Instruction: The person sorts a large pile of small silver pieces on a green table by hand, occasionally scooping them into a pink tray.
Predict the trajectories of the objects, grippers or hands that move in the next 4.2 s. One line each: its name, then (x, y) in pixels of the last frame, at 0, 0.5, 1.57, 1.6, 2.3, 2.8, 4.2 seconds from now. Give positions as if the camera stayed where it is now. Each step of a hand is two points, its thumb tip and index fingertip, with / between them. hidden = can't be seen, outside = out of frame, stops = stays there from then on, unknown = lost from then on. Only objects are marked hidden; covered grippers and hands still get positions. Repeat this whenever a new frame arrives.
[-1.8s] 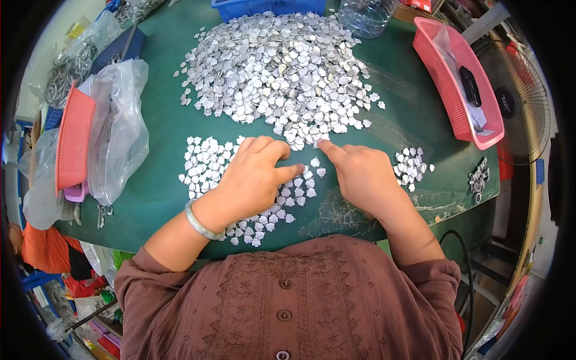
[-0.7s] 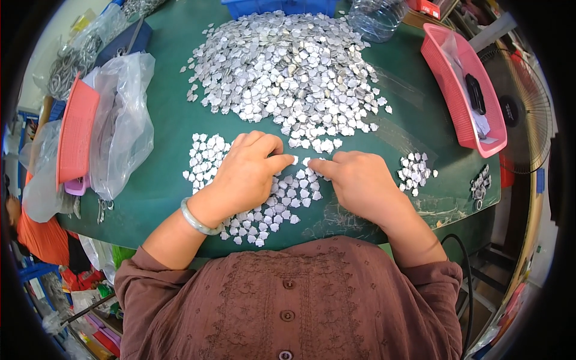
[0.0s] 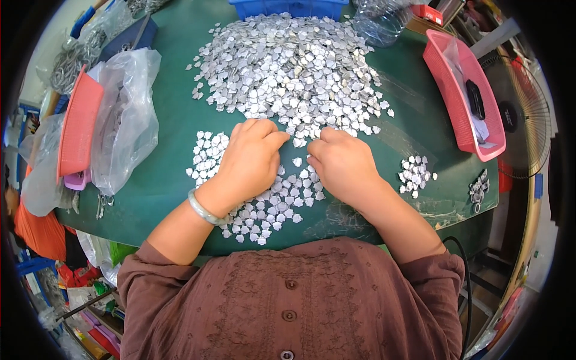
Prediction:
left hand: (270, 150)/(287, 140) (284, 151)/(287, 145) (291, 162)/(317, 153) (294, 162)/(319, 153) (288, 163)/(316, 154) (298, 143)/(307, 131) (273, 155)/(289, 150)
right hand: (320, 159)/(316, 157) (374, 158)/(380, 156) (349, 165)/(351, 165) (350, 165)/(352, 164) (352, 175)/(336, 158) (342, 168)/(326, 148) (341, 161)/(323, 145)

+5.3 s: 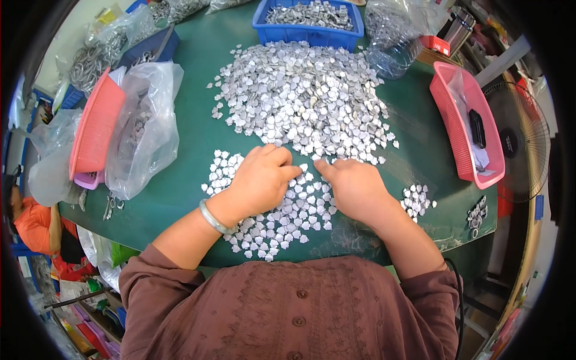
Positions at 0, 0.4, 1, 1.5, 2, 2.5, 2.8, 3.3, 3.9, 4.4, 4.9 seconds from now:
left hand: (282, 177)/(298, 174) (286, 170)/(307, 160) (289, 173)/(305, 166) (296, 176)/(311, 168) (298, 183)/(309, 171) (270, 205)/(264, 171) (223, 210)/(213, 182) (226, 216)/(213, 188) (233, 216)/(221, 187) (237, 219)/(227, 190) (239, 224)/(229, 196)
right hand: (338, 189)/(320, 165) (347, 172)/(335, 160) (339, 187)/(326, 171) (336, 193)/(326, 180) (334, 206)/(329, 189) (319, 235)/(303, 191) (287, 241)/(265, 203) (292, 213)/(273, 181) (285, 205)/(275, 178) (283, 205)/(273, 185) (290, 208)/(281, 182)

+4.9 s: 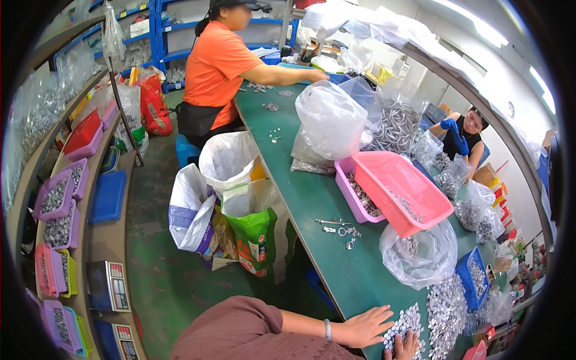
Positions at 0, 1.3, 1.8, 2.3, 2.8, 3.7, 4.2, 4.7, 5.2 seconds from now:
pink plastic mesh tray: (401, 191) (401, 191) (401, 188) (396, 188) (258, 308) (339, 343) (333, 345) stops
small batch of silver leaf-shaped pieces: (405, 328) (408, 336) (405, 338) (405, 337) (401, 329) (394, 329) (380, 316) (369, 315) (345, 350)
left hand: (381, 339)/(390, 322) (397, 273)/(383, 274) (387, 175)/(365, 187) (354, 186)/(354, 181) (209, 314)/(219, 297) (318, 337)/(329, 323) (308, 332)/(322, 317) (306, 330)/(318, 314) (309, 334)/(324, 315)
right hand: (386, 351)/(396, 336) (373, 348)/(388, 334) (374, 359)/(393, 341) outside/(413, 344) (382, 359)/(406, 336) (354, 351)/(374, 331) (391, 321)/(407, 303) (379, 310)/(389, 288) (329, 352)/(334, 327)

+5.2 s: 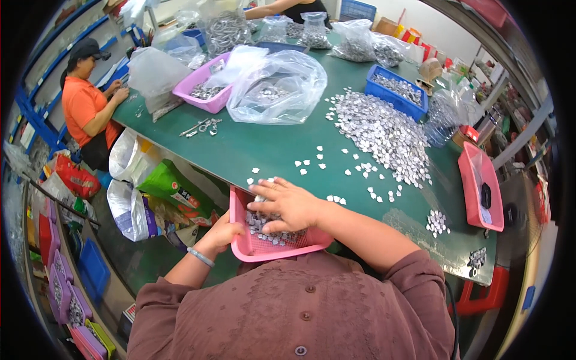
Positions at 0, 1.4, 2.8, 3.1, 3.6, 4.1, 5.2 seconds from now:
pink plastic mesh tray: (277, 227) (275, 231) (272, 229) (270, 229) (249, 223) (175, 231) (312, 49)
small batch of silver leaf-shaped pieces: (273, 220) (278, 214) (270, 224) (268, 226) (250, 225) (180, 236) (298, 90)
left hand: (245, 230)/(249, 206) (240, 229)/(245, 211) (238, 229)/(243, 211) (241, 231)/(245, 209) (235, 234)/(238, 217) (153, 266)/(152, 243) (312, 92)/(329, 89)
right hand: (264, 233)/(251, 206) (322, 181)/(331, 152) (333, 213)/(348, 176) (275, 224)/(286, 182) (248, 246)/(240, 219) (298, 212)/(296, 190) (306, 14)/(319, 11)

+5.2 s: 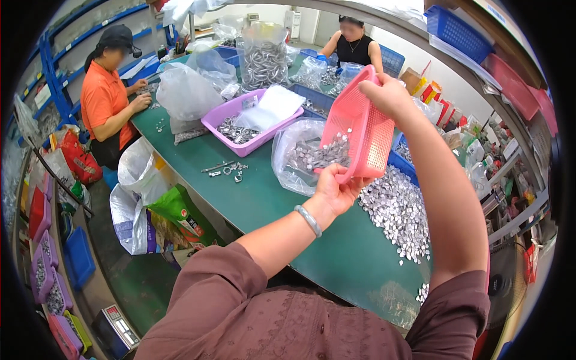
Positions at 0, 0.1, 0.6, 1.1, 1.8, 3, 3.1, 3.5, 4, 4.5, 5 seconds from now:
pink plastic mesh tray: (358, 126) (352, 124) (326, 144) (329, 102) (287, 118) stops
small batch of silver leaf-shaped pieces: (328, 153) (327, 152) (319, 162) stops
large pile of silver leaf-shaped pieces: (398, 209) (398, 209) (398, 209) (398, 209) (399, 206) (389, 213) (391, 215) (387, 216) (382, 220) stops
left hand: (346, 166)/(362, 165) (345, 166)/(361, 161) (354, 158)/(366, 160) (310, 139)/(319, 130) (302, 148)/(303, 136) (358, 238)/(367, 222) (357, 249)/(367, 231) (352, 268)/(364, 255) (338, 280)/(348, 277) (332, 269)/(337, 262) (324, 263)/(332, 262)
right hand: (361, 86)/(371, 81) (340, 86)/(352, 77) (297, 128)/(295, 91) (385, 107)/(404, 75) (390, 210)/(399, 193) (368, 253)/(378, 233) (383, 261)/(398, 243) (371, 268)/(379, 248) (371, 282)/(370, 270) (367, 285)/(368, 276) (354, 281)/(351, 270)

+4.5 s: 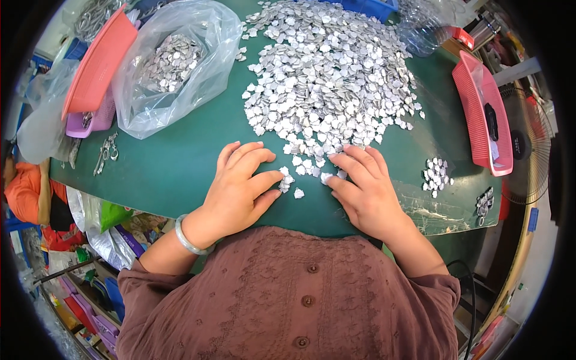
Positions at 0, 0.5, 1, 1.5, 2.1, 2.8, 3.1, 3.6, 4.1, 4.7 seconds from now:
left hand: (273, 192)/(274, 182) (257, 191)/(265, 186) (253, 193)/(270, 184) (260, 188)/(287, 179) (266, 184)/(294, 172) (265, 185)/(293, 176) (266, 188)/(294, 177) (298, 195)/(325, 186) (291, 192)/(313, 181) (296, 193)/(322, 182)
right hand: (339, 193)/(333, 181) (315, 195)/(302, 181) (331, 201)/(319, 190) (327, 216)/(322, 202) (325, 196)/(318, 180) (364, 183)/(351, 169) (351, 200)/(345, 188) (343, 206)/(339, 194) (342, 197)/(341, 185) (341, 197)/(342, 182)

